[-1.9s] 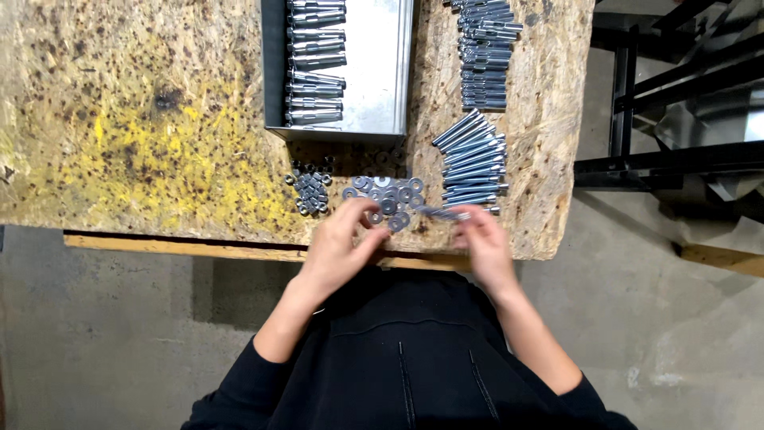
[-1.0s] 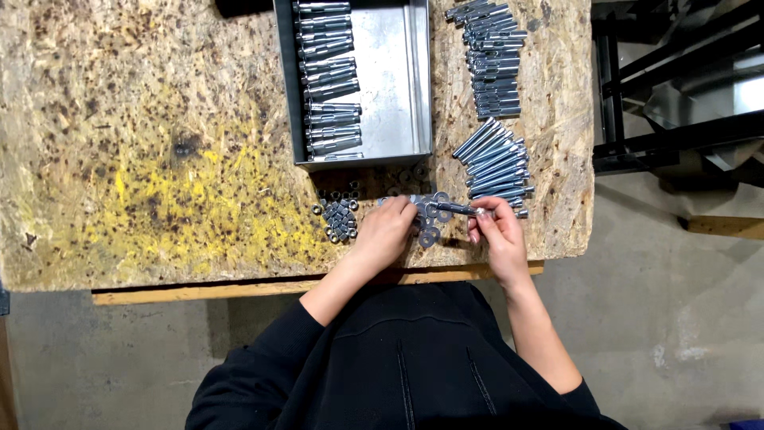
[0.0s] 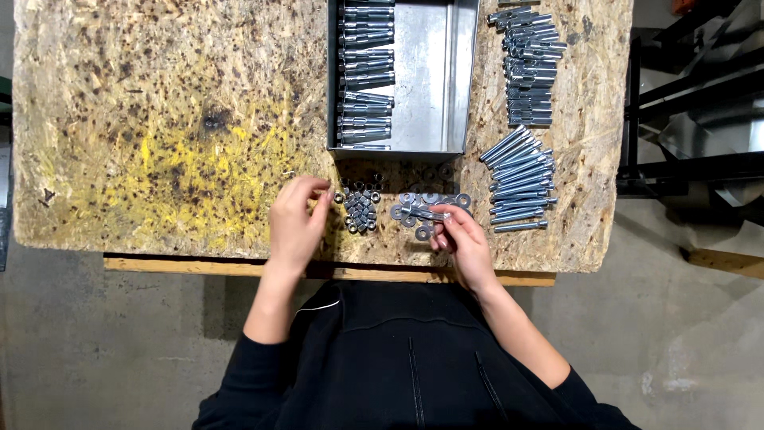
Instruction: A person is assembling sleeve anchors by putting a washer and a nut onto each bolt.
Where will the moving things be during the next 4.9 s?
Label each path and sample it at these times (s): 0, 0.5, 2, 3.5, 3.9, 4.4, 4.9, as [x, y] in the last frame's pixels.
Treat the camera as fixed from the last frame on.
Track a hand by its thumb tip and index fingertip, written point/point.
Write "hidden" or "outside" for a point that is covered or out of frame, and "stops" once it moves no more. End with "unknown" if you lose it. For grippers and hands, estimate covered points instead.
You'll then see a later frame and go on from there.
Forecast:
steel bolt with sleeve: [421, 214] [419, 218] [398, 223] [408, 209] [409, 210] [402, 204] [379, 140]
flat steel washer: [405, 210] [405, 216] [374, 223] [386, 208] [388, 210] [378, 203] hidden
steel hex nut: [339, 197] [342, 194] [369, 223] [380, 208] [382, 210] [373, 204] hidden
left hand: [328, 193]/[330, 189] [342, 202]/[346, 190] [368, 207]/[365, 237] [372, 215]/[380, 202] [380, 211]/[380, 201] [371, 203]/[374, 211] [359, 137]/[360, 148]
right hand: [447, 221]/[432, 208] [437, 220]/[426, 210] [414, 223]/[408, 214] [430, 210]/[422, 200] [429, 210]/[421, 204] [417, 203]/[405, 195] [390, 147]/[383, 139]

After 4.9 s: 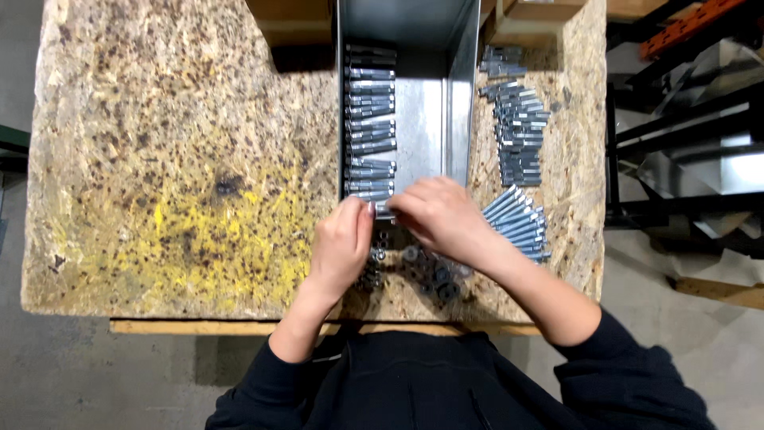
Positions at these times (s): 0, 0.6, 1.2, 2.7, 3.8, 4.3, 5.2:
steel bolt with sleeve: [387, 208] hidden hidden [445, 55] [445, 55] [445, 55] hidden
steel anchor bolt: hidden hidden hidden [537, 281] [607, 197] [634, 209] [511, 252]
steel anchor sleeve: hidden hidden hidden [544, 187] [537, 151] [603, 201] [505, 253]
left hand: [370, 210]/[370, 216] [309, 219]/[316, 217] [304, 231]/[310, 230] [526, 208]/[525, 200] [535, 183]/[541, 177] [596, 206]/[600, 194] [478, 266]/[468, 252]
right hand: [398, 216]/[392, 209] [423, 62]/[421, 70] [425, 62]/[418, 75] [546, 283]/[547, 278] [607, 206]/[599, 198] [636, 212]/[625, 204] [527, 246]/[511, 240]

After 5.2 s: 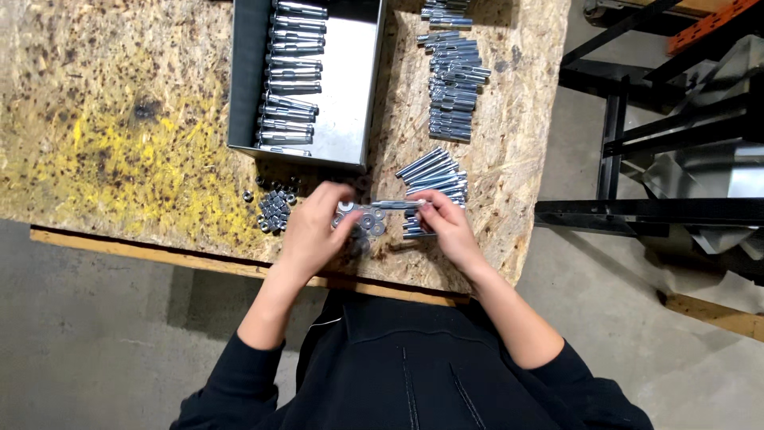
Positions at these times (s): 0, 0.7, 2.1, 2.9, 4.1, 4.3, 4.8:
steel anchor bolt: [400, 204] [393, 208] [372, 220] [381, 216] [400, 211] [405, 218] [385, 225]
steel anchor sleeve: [393, 204] [389, 207] [369, 220] [379, 216] [399, 211] [404, 218] [383, 225]
flat steel washer: hidden [353, 210] [354, 222] [361, 217] [380, 210] [385, 217] [368, 224]
steel hex nut: [248, 196] [248, 196] [246, 200] [353, 218] [374, 210] [380, 216] [362, 225]
left hand: [361, 214]/[353, 198] [357, 215]/[352, 210] [247, 199]/[245, 194] [360, 217]/[356, 212] [367, 207]/[370, 207] [381, 222]/[381, 201] [361, 223]/[364, 223]
right hand: [425, 203]/[410, 195] [422, 209]/[406, 199] [399, 219]/[382, 211] [406, 216]/[389, 208] [425, 211]/[407, 201] [429, 219]/[412, 209] [414, 221]/[396, 215]

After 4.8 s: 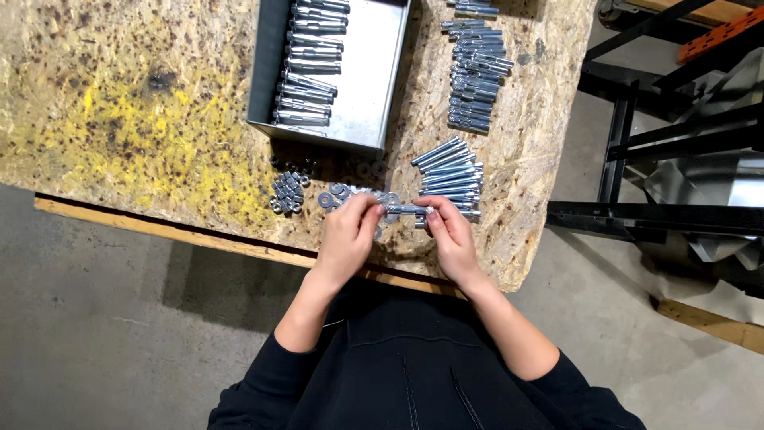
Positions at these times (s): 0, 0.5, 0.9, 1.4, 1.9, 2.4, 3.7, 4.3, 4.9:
steel anchor bolt: [407, 209] [350, 179] [302, 142] [274, 46] outside hidden outside stops
steel anchor sleeve: [406, 209] [357, 183] [316, 149] hidden hidden hidden outside stops
flat steel washer: [387, 209] [328, 178] [279, 139] hidden hidden hidden hidden hidden hidden
steel hex nut: [382, 209] [323, 177] [275, 137] hidden hidden hidden hidden hidden hidden
steel anchor bolt: hidden hidden hidden hidden hidden hidden [427, 217] [442, 230] [481, 230]
left hand: [380, 207]/[383, 207] [322, 179]/[320, 190] [274, 135]/[282, 155] [250, 38]/[256, 55] [205, 35]/[216, 55] [188, 33]/[206, 53] [330, 172]/[335, 179] [434, 196]/[435, 186] [446, 127]/[448, 125]
right hand: [433, 208]/[415, 202] [379, 181]/[363, 172] [328, 146]/[316, 138] [287, 62]/[276, 52] outside [392, 3]/outside [455, 208]/[449, 200] [452, 236]/[455, 229] [489, 237]/[492, 235]

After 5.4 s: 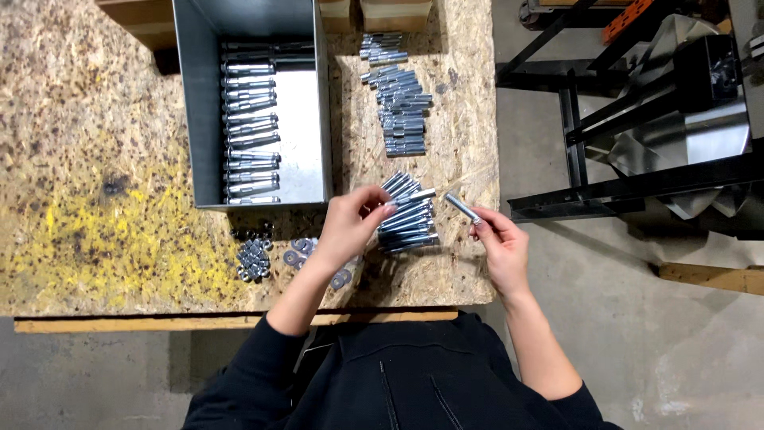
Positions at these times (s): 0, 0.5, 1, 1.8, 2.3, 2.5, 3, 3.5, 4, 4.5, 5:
steel anchor bolt: [463, 208] [427, 238] [396, 259] [389, 261] [342, 268] [333, 268] [326, 271] [324, 271] [328, 273] [335, 273] [340, 269]
steel anchor sleeve: [413, 197] [383, 241] [367, 266] [387, 262] [340, 269] [332, 269] [326, 271] [325, 271] [326, 274] [332, 274] [339, 270]
flat steel washer: hidden hidden hidden [333, 279] [320, 273] [315, 272] [312, 275] [309, 276] [309, 281] [313, 281] [322, 275]
steel hex nut: hidden hidden hidden hidden hidden hidden [256, 276] [282, 280] [304, 283] [309, 282] [316, 277]
left hand: [396, 213]/[392, 201] [365, 252]/[360, 242] [344, 279]/[342, 269] [342, 285]/[330, 278] [322, 281]/[319, 280] [293, 280]/[292, 279] [269, 280]/[261, 275] [293, 285]/[285, 279] [303, 286]/[305, 287] [304, 280]/[314, 296] [319, 281]/[319, 275]
right hand: [477, 219]/[472, 207] [448, 238]/[441, 232] [415, 255]/[404, 251] [406, 258]/[394, 254] [360, 267]/[351, 264] [351, 266]/[340, 264] [343, 267]/[332, 265] [339, 266]/[329, 264] [338, 268]/[329, 263] [347, 270]/[337, 265] [356, 263]/[345, 260]

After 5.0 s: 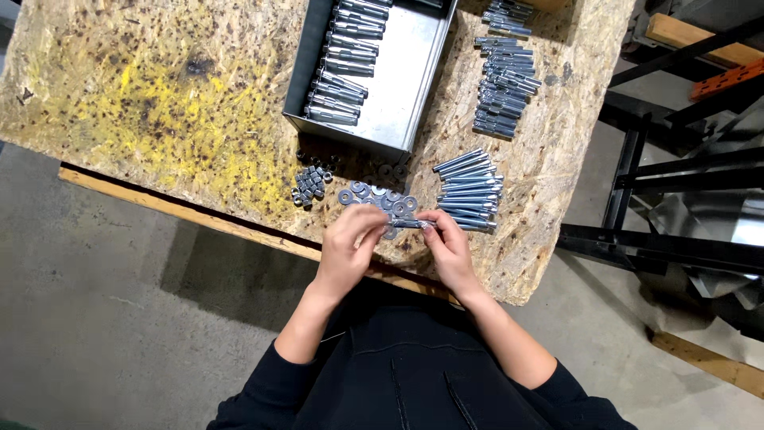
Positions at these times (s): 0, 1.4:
steel anchor bolt: [408, 223] [349, 163]
steel anchor sleeve: [406, 223] [347, 162]
flat steel washer: [390, 222] [330, 160]
steel hex nut: [386, 222] [325, 158]
left hand: [387, 227]/[391, 221] [324, 152]/[327, 161]
right hand: [426, 223]/[414, 216] [368, 164]/[361, 158]

